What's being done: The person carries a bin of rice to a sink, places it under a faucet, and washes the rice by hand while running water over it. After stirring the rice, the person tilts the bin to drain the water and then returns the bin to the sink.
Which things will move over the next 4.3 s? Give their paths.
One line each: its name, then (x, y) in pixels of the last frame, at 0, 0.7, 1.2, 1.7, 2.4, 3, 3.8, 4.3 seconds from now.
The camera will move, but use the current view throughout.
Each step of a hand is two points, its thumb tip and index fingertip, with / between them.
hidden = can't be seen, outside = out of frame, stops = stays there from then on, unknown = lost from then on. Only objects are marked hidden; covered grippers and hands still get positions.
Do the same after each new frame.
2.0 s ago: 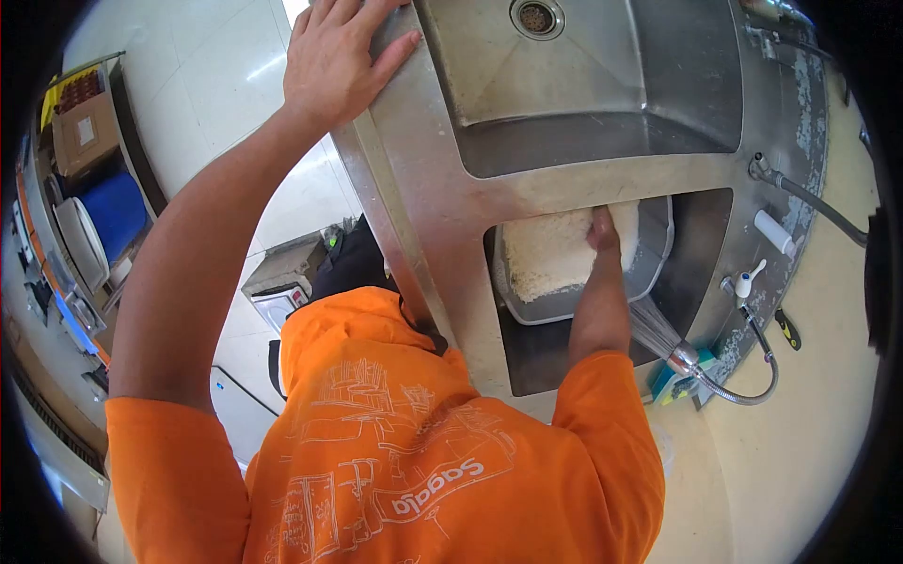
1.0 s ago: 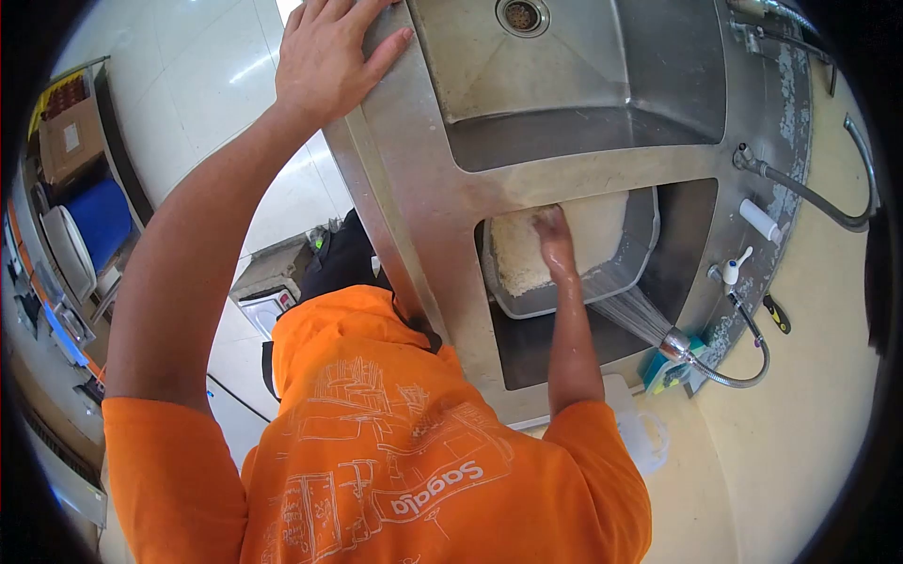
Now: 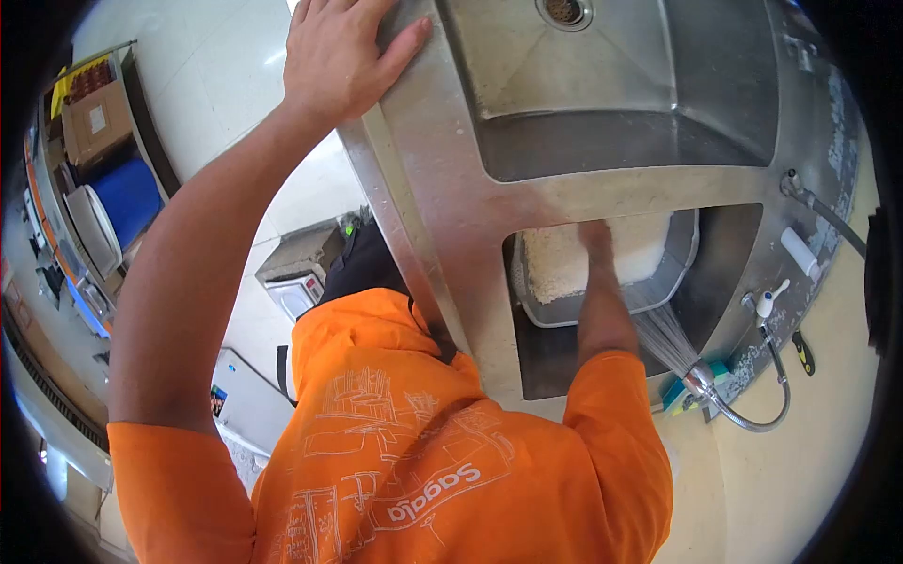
right hand: (573, 219)/(582, 212) (561, 207)/(564, 206) (600, 208)/(611, 198) (635, 195)/(632, 185) (592, 212)/(565, 207) (602, 239)/(595, 227) (561, 200)/(573, 191) (542, 251)/(556, 247)

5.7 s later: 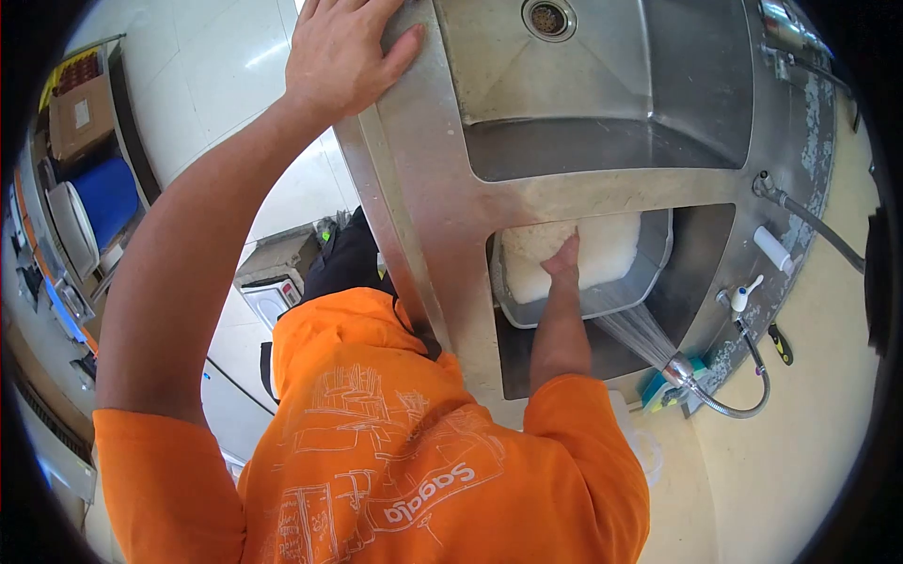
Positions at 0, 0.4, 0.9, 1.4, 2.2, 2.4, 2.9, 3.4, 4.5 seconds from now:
right hand: (573, 219)/(548, 209) (591, 240)/(570, 231) (516, 205)/(523, 189) (542, 201)/(546, 198) (545, 238)/(544, 236) (553, 216)/(529, 217) (561, 226)/(543, 213) (570, 232)/(574, 223) (543, 215)/(545, 200)

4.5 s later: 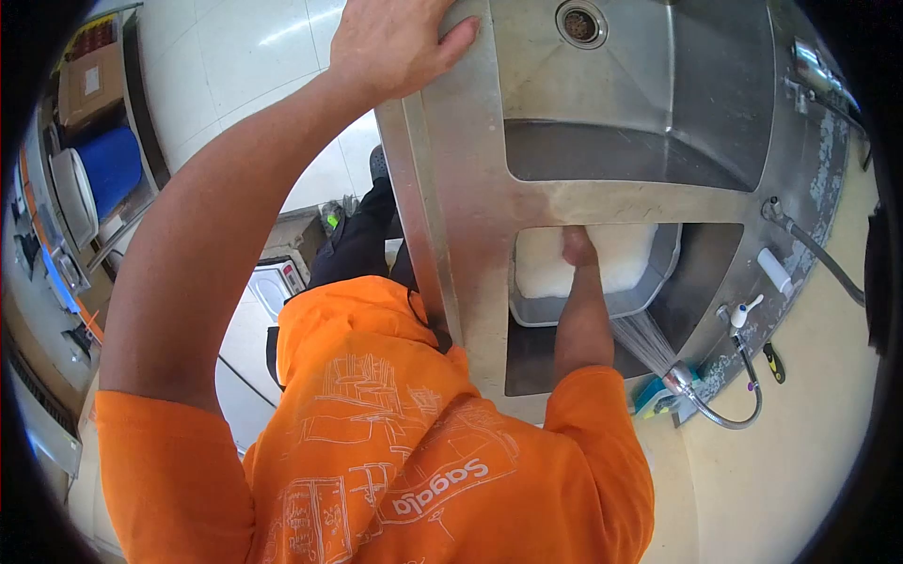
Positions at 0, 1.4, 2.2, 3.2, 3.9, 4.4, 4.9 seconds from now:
right hand: (556, 216)/(558, 202) (580, 217)/(561, 217) (592, 241)/(578, 224) (556, 196)/(555, 190) (529, 223)/(552, 216) (546, 222)/(549, 223) (522, 263)/(531, 255)

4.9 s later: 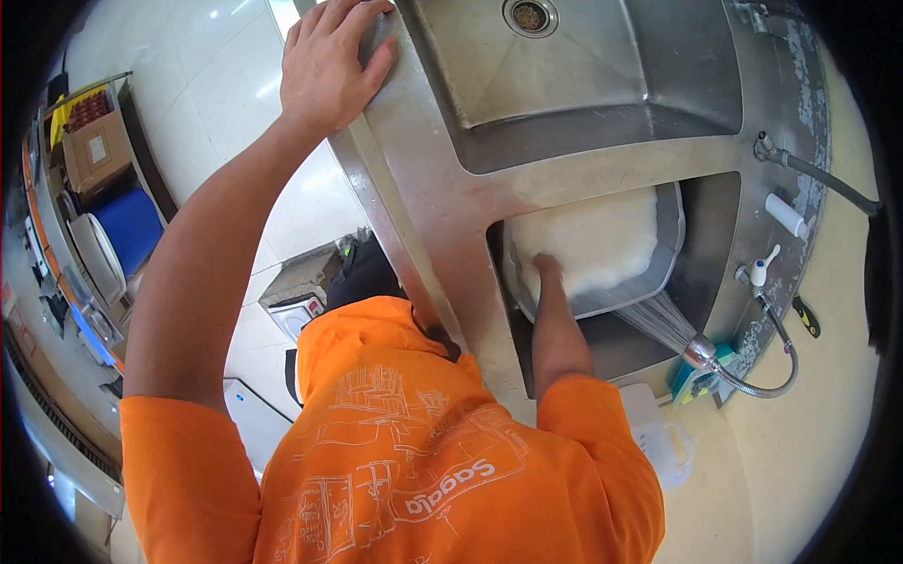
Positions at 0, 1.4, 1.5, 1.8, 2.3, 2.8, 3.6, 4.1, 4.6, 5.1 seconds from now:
grey plastic bin: (593, 250) (593, 250) (593, 250) (593, 250) (593, 250) (593, 250) (597, 243) (600, 263) (600, 254) (595, 275)
left hand: (389, 40)/(380, 3) (383, 45)/(380, 3) (383, 44)/(381, 4) (382, 44)/(380, 4) (390, 42)/(390, 2) (391, 41)/(390, 1) (376, 64)/(366, 23) (221, 200)/(217, 188) (202, 205)/(208, 193) (227, 206)/(232, 197)
right hand: (531, 264)/(540, 255) (660, 304)/(642, 259) (668, 316)/(653, 270) (670, 328)/(675, 302) (612, 262)/(614, 243) (775, 250)/(784, 267) (575, 287)/(583, 275) (515, 204)/(538, 186) (461, 158)/(479, 132) (502, 219)/(515, 200)

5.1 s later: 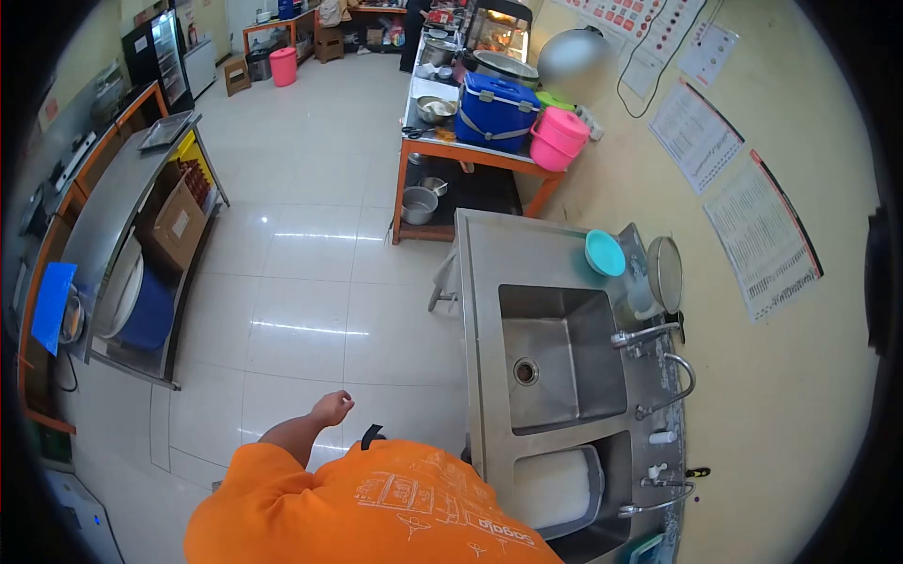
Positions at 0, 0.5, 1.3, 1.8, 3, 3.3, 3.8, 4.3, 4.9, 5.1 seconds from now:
left hand: (352, 404)/(348, 401) (360, 408)/(358, 406) (337, 428)/(336, 428) (358, 411)/(357, 408) (340, 433)/(339, 429) (342, 438)/(340, 434) (342, 431)/(340, 428) (345, 414)/(343, 409) (370, 407)/(370, 404) (361, 414)/(360, 411)
right hand: (512, 463)/(516, 457) (515, 469)/(516, 464) (523, 518)/(514, 520) (526, 523)/(524, 524) (527, 524)/(530, 526) (526, 526)/(529, 528) (525, 524)/(531, 527) (523, 525)/(527, 524) (540, 521)/(543, 525) (541, 523)/(545, 523)

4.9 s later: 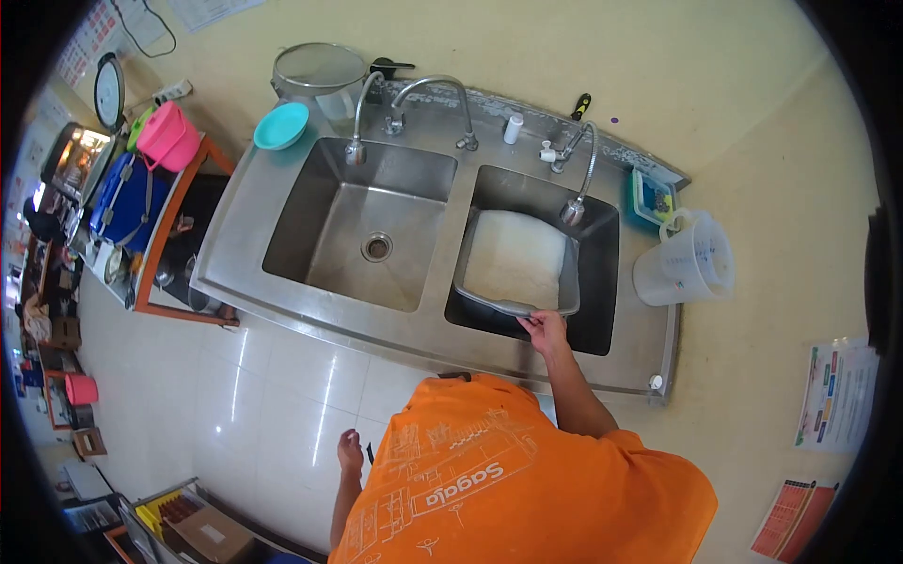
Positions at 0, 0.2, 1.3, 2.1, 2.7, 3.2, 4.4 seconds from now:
left hand: (355, 434)/(354, 430) (361, 443)/(360, 440) (357, 451)/(356, 448) (342, 382)/(327, 369) (384, 310)/(365, 293) stops
right hand: (534, 313)/(540, 312) (537, 313)/(539, 308) (544, 295)/(540, 293) (549, 292)/(543, 288) (547, 290)/(543, 284) (550, 284)/(545, 281) (553, 277)/(547, 272)

